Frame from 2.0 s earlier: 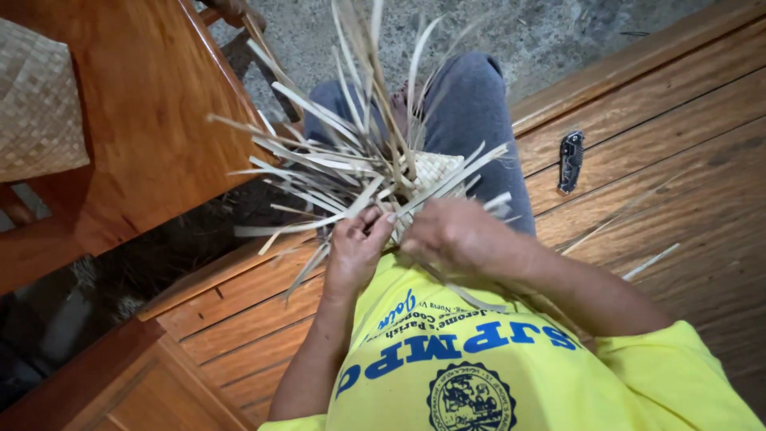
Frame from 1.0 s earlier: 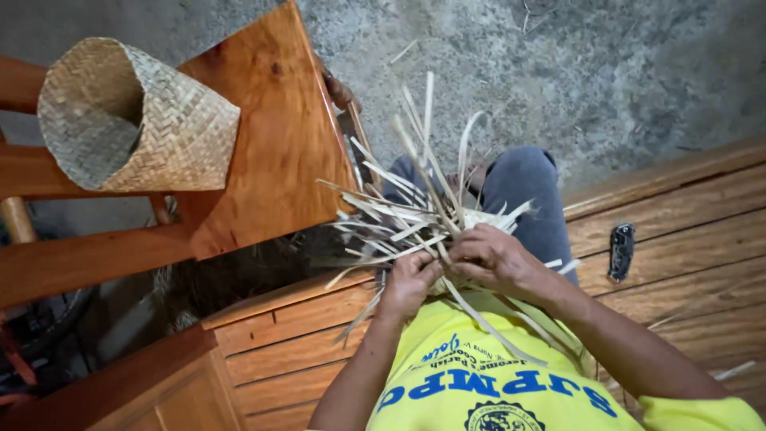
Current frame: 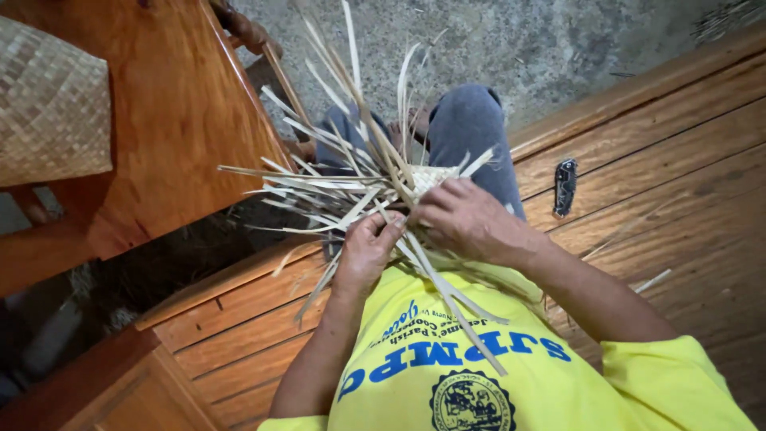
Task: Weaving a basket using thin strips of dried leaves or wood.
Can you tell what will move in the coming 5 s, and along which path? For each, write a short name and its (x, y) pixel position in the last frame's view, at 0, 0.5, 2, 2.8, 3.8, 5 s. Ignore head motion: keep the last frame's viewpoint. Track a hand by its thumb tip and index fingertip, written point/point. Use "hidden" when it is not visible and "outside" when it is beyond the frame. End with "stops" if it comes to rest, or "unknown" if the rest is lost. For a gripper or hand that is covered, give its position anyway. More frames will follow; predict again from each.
left hand: (403, 226)/(405, 223) (403, 231)/(407, 229) (403, 228)/(398, 231) (406, 228)/(404, 228) (409, 222)/(401, 221) (382, 250)/(387, 242)
right hand: (427, 225)/(419, 214) (422, 242)/(411, 233) (415, 224)/(415, 217) (422, 226)/(415, 214) (429, 276)/(432, 271) (399, 249)/(401, 239)

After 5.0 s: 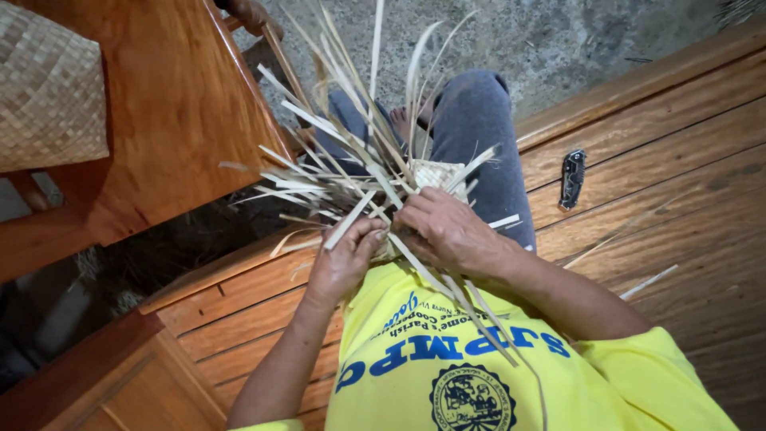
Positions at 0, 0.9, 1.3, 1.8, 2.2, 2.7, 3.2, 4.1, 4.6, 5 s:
left hand: (381, 239)/(387, 230) (389, 233)/(391, 230) (387, 231)/(390, 230) (395, 232)/(392, 231) (395, 234)/(394, 235) (391, 237)/(393, 232) (393, 233)/(396, 221) (393, 232)/(403, 226) (398, 234)/(398, 232) (394, 225)/(397, 225)
right hand: (399, 238)/(401, 228) (416, 217)/(437, 222) (438, 208)/(432, 196) (434, 201)/(469, 206) (418, 236)/(437, 232) (401, 229)/(397, 219) (409, 237)/(405, 220) (409, 220)/(398, 224) (418, 255)/(425, 245) (423, 269)/(421, 258)

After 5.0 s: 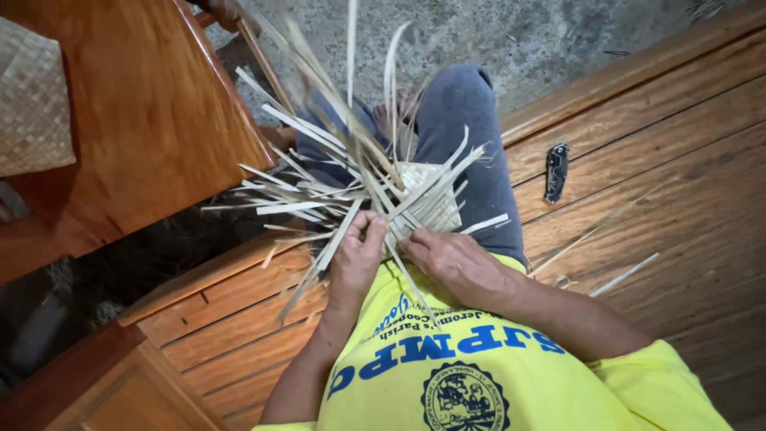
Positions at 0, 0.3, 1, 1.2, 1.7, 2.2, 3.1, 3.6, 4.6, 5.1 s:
partly woven basket with loose leaf strips: (401, 195) (400, 197) (399, 192) (396, 193) (394, 194) (398, 195) (396, 195) (390, 194) (376, 175) (397, 167)
left hand: (384, 226)/(388, 226) (389, 226)/(390, 226) (380, 211)/(385, 223) (393, 221)/(393, 224) (396, 225)/(396, 223) (397, 224)/(400, 222) (398, 221)/(397, 225) (380, 228)/(388, 214) (344, 159)/(342, 159) (395, 172)/(393, 178)
right hand: (415, 270)/(413, 259) (411, 244)/(417, 242) (402, 248)/(395, 240) (415, 240)/(402, 228) (414, 225)/(414, 206) (413, 236)/(400, 226) (412, 228)/(424, 227) (406, 213)/(407, 204) (476, 166)/(466, 156) (486, 173)/(476, 165)

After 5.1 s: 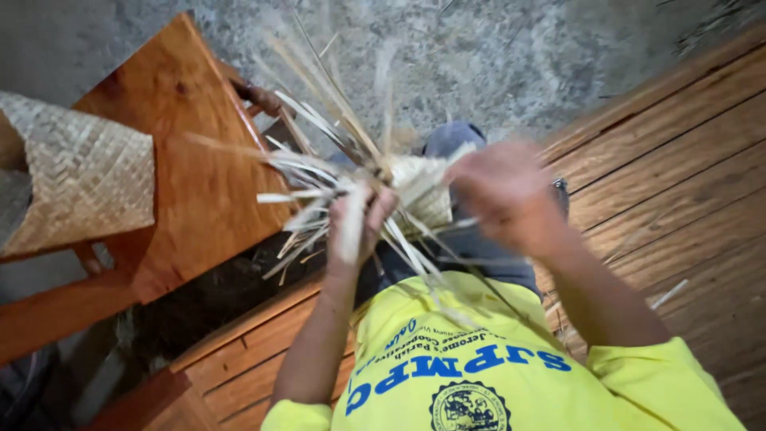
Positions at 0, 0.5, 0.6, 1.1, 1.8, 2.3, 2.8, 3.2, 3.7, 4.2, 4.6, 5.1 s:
partly woven basket with loose leaf strips: (393, 192) (388, 185) (388, 186) (389, 191) (398, 188) (399, 190) (392, 189) (385, 197) (377, 192) stops
left hand: (390, 196)/(390, 202) (386, 203)/(395, 195) (386, 205)/(394, 199) (403, 207)/(406, 203) (407, 207)/(407, 209) (406, 198)/(391, 196) (403, 196)/(396, 201) (392, 215)/(386, 214) (371, 202)/(370, 207) (371, 214)/(370, 212) (370, 224)/(369, 223) (375, 233)/(376, 226)
right hand: (463, 187)/(452, 181) (389, 204)/(386, 182) (390, 207)/(387, 184) (417, 202)/(402, 190) (427, 212)/(419, 198) (421, 188)/(426, 183) (437, 194)/(430, 179) (400, 206)/(392, 199) (397, 213)/(399, 188) (392, 223)/(387, 200) (374, 230)/(370, 223) (370, 210)/(376, 205)

